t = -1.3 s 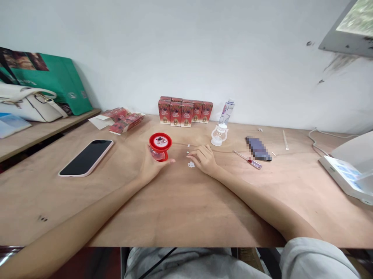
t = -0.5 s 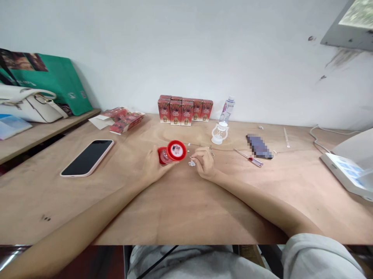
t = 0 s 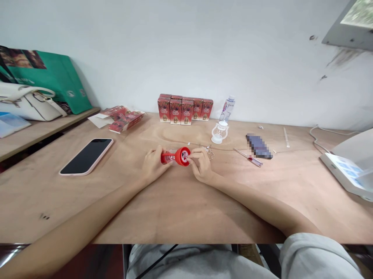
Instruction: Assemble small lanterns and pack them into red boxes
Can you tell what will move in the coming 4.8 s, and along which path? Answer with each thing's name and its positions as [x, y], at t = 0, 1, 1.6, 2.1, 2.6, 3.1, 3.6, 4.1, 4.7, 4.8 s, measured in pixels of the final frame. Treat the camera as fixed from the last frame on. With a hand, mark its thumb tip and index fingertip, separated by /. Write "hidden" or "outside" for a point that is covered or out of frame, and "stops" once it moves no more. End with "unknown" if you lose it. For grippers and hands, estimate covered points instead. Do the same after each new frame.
small red lantern: [176, 157] [171, 151] [174, 155] [174, 155] [173, 156] [175, 159] [174, 155] stops
right hand: [190, 159]/[188, 158] [192, 151]/[191, 150] [188, 156]/[188, 156] [187, 157]/[187, 157] [189, 153]/[190, 153] [188, 157]/[186, 158] [197, 148]/[192, 147] [201, 157]/[194, 151] [198, 155]/[191, 152] [198, 155]/[190, 153]

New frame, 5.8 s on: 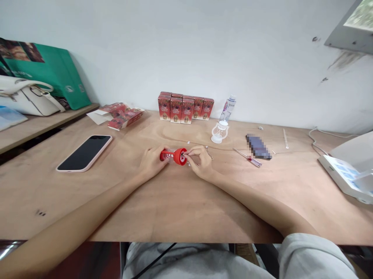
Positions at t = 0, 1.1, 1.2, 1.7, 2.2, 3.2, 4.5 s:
small red lantern: [174, 156] [173, 156] [173, 155] [174, 155] [174, 156] [175, 160] [160, 144]
left hand: [166, 158]/[169, 153] [166, 158]/[168, 152] [166, 158]/[167, 153] [167, 158]/[169, 153] [166, 158]/[168, 153] [165, 158]/[169, 153] [167, 148]/[162, 143]
right hand: [188, 156]/[189, 156] [186, 155]/[183, 156] [186, 155]/[183, 156] [187, 154]/[185, 155] [186, 155]/[186, 157] [180, 161]/[181, 156] [188, 165]/[186, 161]

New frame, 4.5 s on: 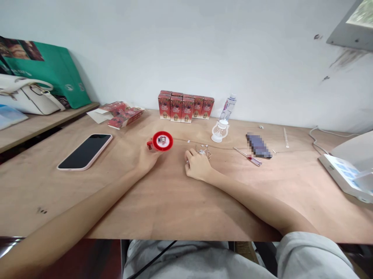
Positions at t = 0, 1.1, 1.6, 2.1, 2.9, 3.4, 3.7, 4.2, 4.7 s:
small red lantern: [160, 143] [160, 141] [169, 148] [174, 154] stops
white battery cover: [188, 163] [185, 158] [184, 153] [182, 157] stops
left hand: [167, 147]/[162, 142] [167, 148]/[161, 142] [168, 153]/[164, 148] [164, 155]/[167, 148] stops
right hand: [188, 164]/[186, 160] [187, 156]/[184, 157] [191, 155]/[186, 155] [185, 161]/[184, 163] [185, 162]/[185, 165] [184, 162]/[185, 168] [184, 163]/[186, 168] [184, 161]/[187, 167] [186, 160]/[183, 164]

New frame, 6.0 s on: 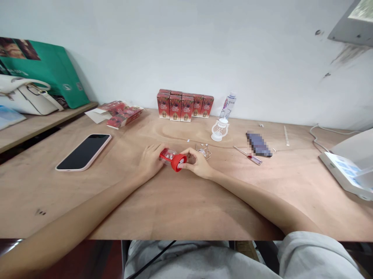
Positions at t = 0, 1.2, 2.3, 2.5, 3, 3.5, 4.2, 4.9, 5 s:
white battery cover: [181, 163] [180, 162] [179, 155] stops
right hand: [177, 167]/[180, 157] [179, 161]/[179, 155] [190, 141]/[188, 140] [190, 141]/[188, 140] [194, 144]/[189, 142] [194, 145]/[188, 143] [190, 146]/[187, 146] stops

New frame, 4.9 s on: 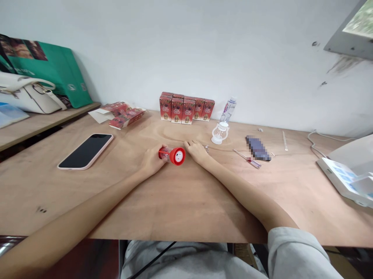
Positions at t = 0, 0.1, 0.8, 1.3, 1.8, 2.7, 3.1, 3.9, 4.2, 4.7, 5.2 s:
small red lantern: [173, 155] [173, 155] [165, 149] [166, 150] [166, 150] [168, 152] [168, 150] [161, 139] [156, 139] [163, 147] [165, 146]
white battery cover: [179, 157] [179, 156] [173, 150] [175, 152] [175, 152] hidden hidden hidden hidden hidden hidden
left hand: [168, 157]/[168, 152] [168, 157]/[167, 152] [155, 151]/[158, 144] [155, 150]/[158, 145] [156, 151]/[158, 145] [156, 153]/[159, 147] [157, 152]/[160, 144] [159, 139]/[150, 135] [157, 138]/[143, 130] [171, 150]/[163, 141] [172, 155]/[167, 143]
right hand: [190, 148]/[186, 146] [189, 147]/[186, 146] [182, 152]/[180, 151] [182, 152]/[180, 153] [182, 152]/[179, 154] [182, 153]/[179, 155] [182, 151]/[181, 151] [192, 146]/[189, 140] [191, 151]/[191, 142] [189, 146]/[182, 145] [183, 149]/[177, 148]

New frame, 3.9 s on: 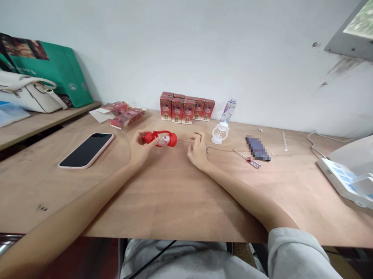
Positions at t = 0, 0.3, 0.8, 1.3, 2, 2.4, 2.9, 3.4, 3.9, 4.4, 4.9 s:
small red lantern: [161, 139] [156, 139] [163, 147] [165, 146] [161, 139] [162, 139] [161, 139] [160, 138] [166, 141] [166, 145] [168, 146]
thin wire lantern handle: hidden hidden hidden [179, 144] [179, 155] [179, 155] [179, 156] [178, 159] [190, 146] [186, 144] [186, 143]
left hand: [159, 139]/[150, 134] [157, 137]/[143, 130] [171, 150]/[163, 140] [172, 154]/[167, 143] [168, 147]/[162, 135] [167, 145]/[163, 136] [166, 144]/[162, 137] [165, 143]/[160, 137] [163, 141]/[160, 141] [162, 139]/[158, 144] [163, 140]/[159, 144]
right hand: [192, 146]/[189, 140] [191, 151]/[191, 142] [189, 146]/[182, 144] [183, 149]/[177, 148] [183, 150]/[181, 147] [182, 150]/[184, 150] [180, 151]/[179, 152] [179, 151]/[177, 153] [193, 137]/[194, 139] [188, 139]/[188, 141] [187, 141]/[186, 142]

